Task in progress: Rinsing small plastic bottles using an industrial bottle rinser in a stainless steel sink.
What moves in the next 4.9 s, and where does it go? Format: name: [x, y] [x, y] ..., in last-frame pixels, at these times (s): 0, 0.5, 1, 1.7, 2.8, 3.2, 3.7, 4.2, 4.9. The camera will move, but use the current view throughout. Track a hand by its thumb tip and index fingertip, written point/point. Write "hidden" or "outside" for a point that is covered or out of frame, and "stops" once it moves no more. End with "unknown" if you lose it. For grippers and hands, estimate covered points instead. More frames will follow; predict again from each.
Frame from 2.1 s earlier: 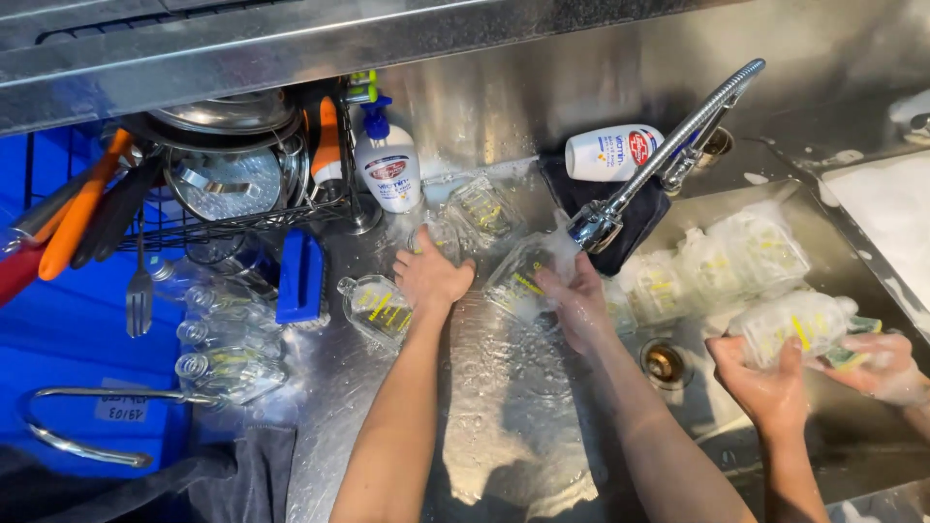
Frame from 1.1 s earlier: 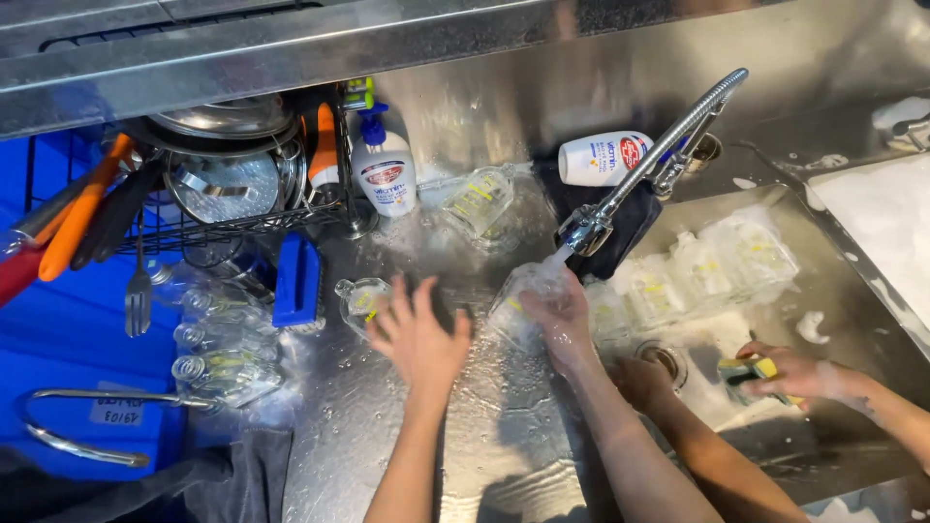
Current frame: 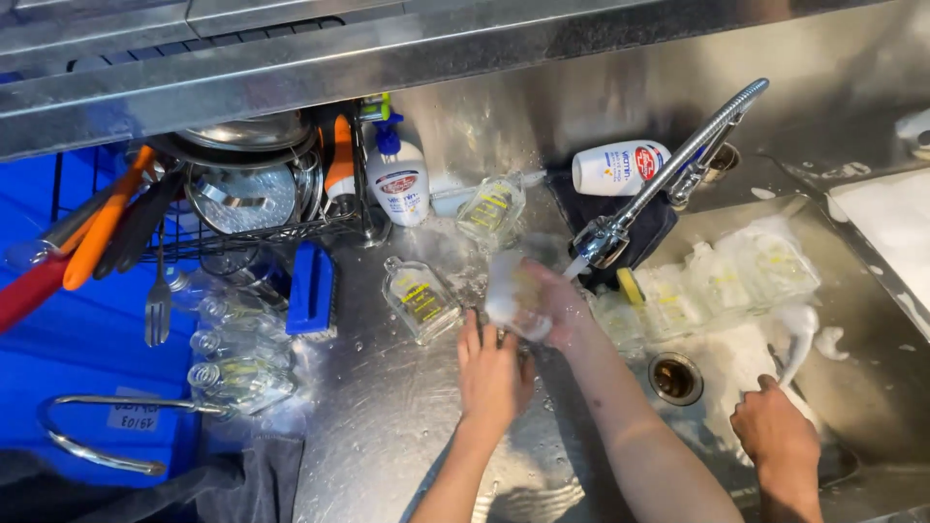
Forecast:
clear flat bottle with yellow print: [421, 299] [421, 299] [421, 299] [421, 299] [413, 297] [436, 315] [428, 327] [428, 327] [433, 311]
clear flat bottle with yellow print: [520, 295] [526, 256] [524, 243] [538, 305] [538, 306] [516, 289] [499, 279] [514, 253] [518, 248]
left hand: [530, 361]/[513, 337] [559, 400]/[530, 333] [559, 399]/[530, 332] [561, 396]/[525, 363] [472, 330]/[454, 296] [485, 361]/[472, 339] [515, 279]/[482, 262] [493, 273]/[483, 222] [489, 329]/[491, 303]
right hand: [521, 254]/[515, 262] [529, 252]/[506, 262] [544, 263]/[495, 264] [541, 305]/[551, 276] [554, 274]/[559, 265] [527, 254]/[511, 261] [526, 268]/[509, 282] [498, 275]/[517, 240] [509, 274]/[534, 244]

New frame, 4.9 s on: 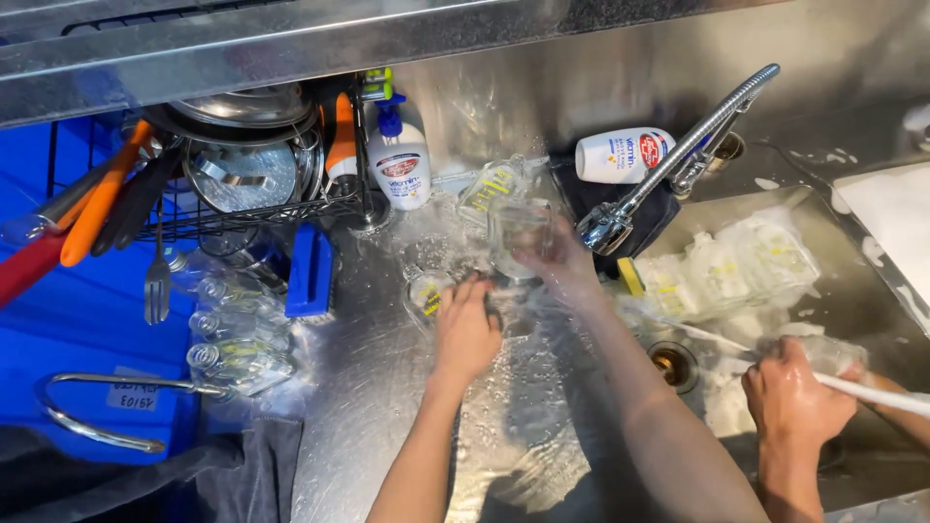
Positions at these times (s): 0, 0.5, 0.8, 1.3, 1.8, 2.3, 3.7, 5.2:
clear flat bottle with yellow print: [433, 298] [441, 308] [441, 308] [448, 300] [560, 287] [541, 297] [528, 227] [548, 283]
clear flat bottle with yellow print: [520, 237] [555, 284] [544, 288] [500, 269] [427, 226] stops
left hand: [489, 318]/[491, 291] [568, 316]/[543, 266] [512, 301]/[494, 260] [483, 325]/[423, 289] [530, 283]/[531, 272] [479, 344]/[432, 318] [575, 392]/[535, 321] [554, 306]/[526, 282]
right hand: [510, 262]/[536, 233] [577, 289]/[569, 266] [545, 298]/[569, 273] [482, 277]/[513, 242] [546, 289]/[562, 279] [544, 292]/[561, 268] [535, 251]/[500, 255] [543, 295]/[551, 275]

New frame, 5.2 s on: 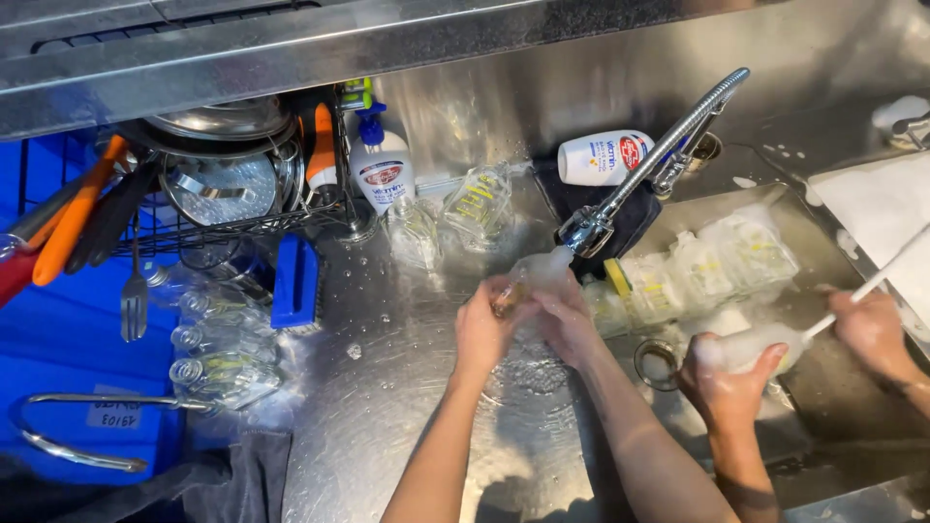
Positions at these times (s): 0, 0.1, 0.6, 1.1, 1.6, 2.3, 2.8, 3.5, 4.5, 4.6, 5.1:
clear flat bottle with yellow print: [532, 285] [526, 288] [533, 294] [530, 287] [524, 301] [526, 312] [531, 315] [532, 286] [538, 295] [537, 300] [546, 306]
clear flat bottle with yellow print: [413, 231] [413, 231] [413, 231] [413, 231] [412, 223] [523, 272] [520, 269] [501, 261] [518, 271] [517, 277] [527, 285]
left hand: [539, 307]/[510, 284] [524, 306]/[498, 276] [492, 358]/[470, 329] [502, 378]/[479, 339] [446, 249]/[386, 209] [558, 276]/[515, 258] [530, 271]/[490, 271] [484, 247]/[519, 259] [544, 316]/[540, 262] [543, 317]/[540, 263] [548, 334]/[556, 284]
right hand: [527, 297]/[535, 276] [526, 295]/[548, 262] [528, 292]/[545, 268] [529, 287]/[545, 253] [527, 291]/[543, 259] [550, 272]/[565, 262] [541, 232]/[546, 256] [531, 271]/[520, 268] [563, 276]/[537, 253] [568, 276]/[533, 254] [605, 274]/[558, 266]

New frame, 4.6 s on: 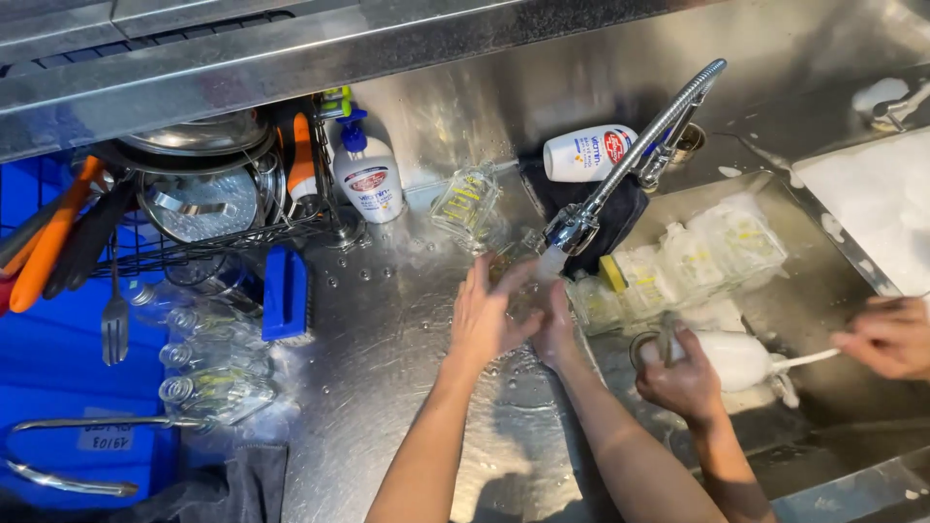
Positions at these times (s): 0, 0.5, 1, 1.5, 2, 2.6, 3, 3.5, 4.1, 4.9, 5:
clear flat bottle with yellow print: [532, 301] [541, 307] [545, 295] [544, 302] [509, 313] [511, 287] [509, 277] [502, 299] [520, 300] [539, 306] [545, 299]
clear flat bottle with yellow print: [511, 279] [521, 287] [525, 273] [521, 285] [483, 292] [475, 277] [473, 268] [473, 286] [443, 264] [500, 295] [514, 295]
left hand: [539, 318]/[534, 264] [544, 334]/[549, 285] [547, 314]/[544, 259] [546, 325]/[542, 264] [496, 262]/[496, 271] [463, 254]/[491, 261] [458, 262]/[492, 269] [461, 266]/[483, 268] [458, 270]/[429, 241] [524, 322]/[500, 277] [536, 323]/[513, 277]
right hand: [562, 275]/[526, 254] [599, 273]/[552, 266] [597, 259]/[543, 256] [595, 267]/[539, 262] [592, 269]/[541, 262] [513, 289]/[502, 293] [482, 324]/[492, 302] [509, 318]/[523, 282] [541, 274]/[536, 260] [543, 278]/[559, 266] [557, 273]/[566, 264]

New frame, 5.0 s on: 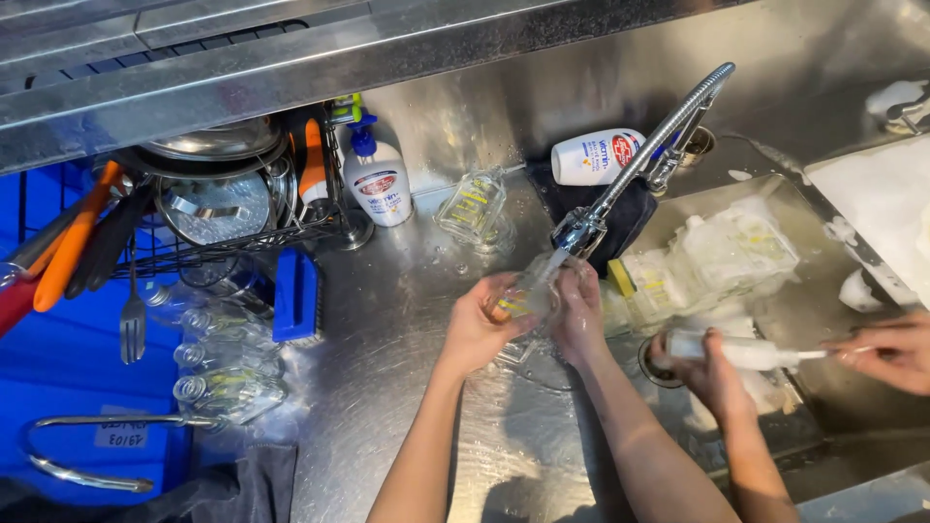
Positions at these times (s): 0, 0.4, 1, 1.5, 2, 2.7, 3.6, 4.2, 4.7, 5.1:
clear flat bottle with yellow print: [549, 302] [550, 308] [555, 315] [537, 323] [510, 318] [480, 373] [425, 438] [269, 426] [252, 447] [256, 446]
clear flat bottle with yellow print: [517, 298] [533, 287] [540, 301] [526, 287] [486, 300] [431, 385] [382, 421] [256, 402] stops
clear flat bottle with yellow print: [471, 205] [471, 205] [471, 205] [471, 205] [471, 205] [476, 207] [521, 300] [519, 299] [517, 306] [484, 308]
left hand: [539, 326]/[516, 279] [554, 310]/[530, 266] [572, 329]/[555, 273] [553, 280]/[523, 266] [453, 268]/[451, 283] [409, 370]/[445, 364] [367, 412]/[441, 410] [294, 444]/[244, 406] [271, 455]/[196, 449] [451, 309]/[441, 296]
right hand: [562, 276]/[570, 267] [574, 272]/[573, 261] [589, 282]/[575, 289] [561, 273]/[539, 283] [495, 260]/[511, 280] [463, 204]/[502, 199] [524, 300]/[519, 297] [516, 303]/[532, 282] [517, 277]/[507, 272] [476, 266]/[474, 260]

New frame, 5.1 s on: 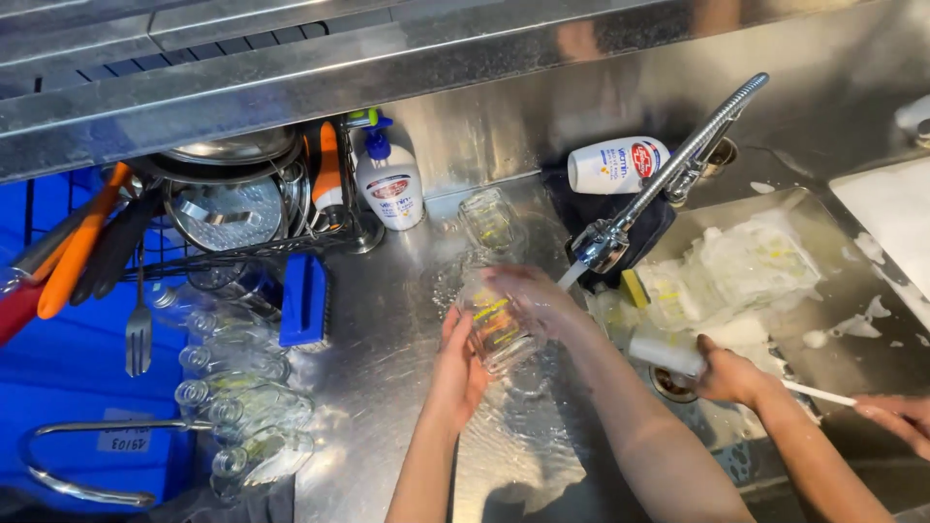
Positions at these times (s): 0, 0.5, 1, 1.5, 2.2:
clear flat bottle with yellow print: [497, 320] [475, 300] [475, 252] [457, 270] [457, 270]
clear flat bottle with yellow print: [491, 224] [516, 229] [534, 301] [525, 315] [528, 322]
left hand: [465, 322]/[453, 307] [484, 309]/[448, 275] [474, 264]/[453, 239] [278, 376]/[171, 396] [260, 390]/[230, 389]
right hand: [491, 277]/[488, 270] [508, 268]/[531, 213] [536, 296]/[555, 274] [542, 306]/[564, 278] [542, 296]/[555, 280]

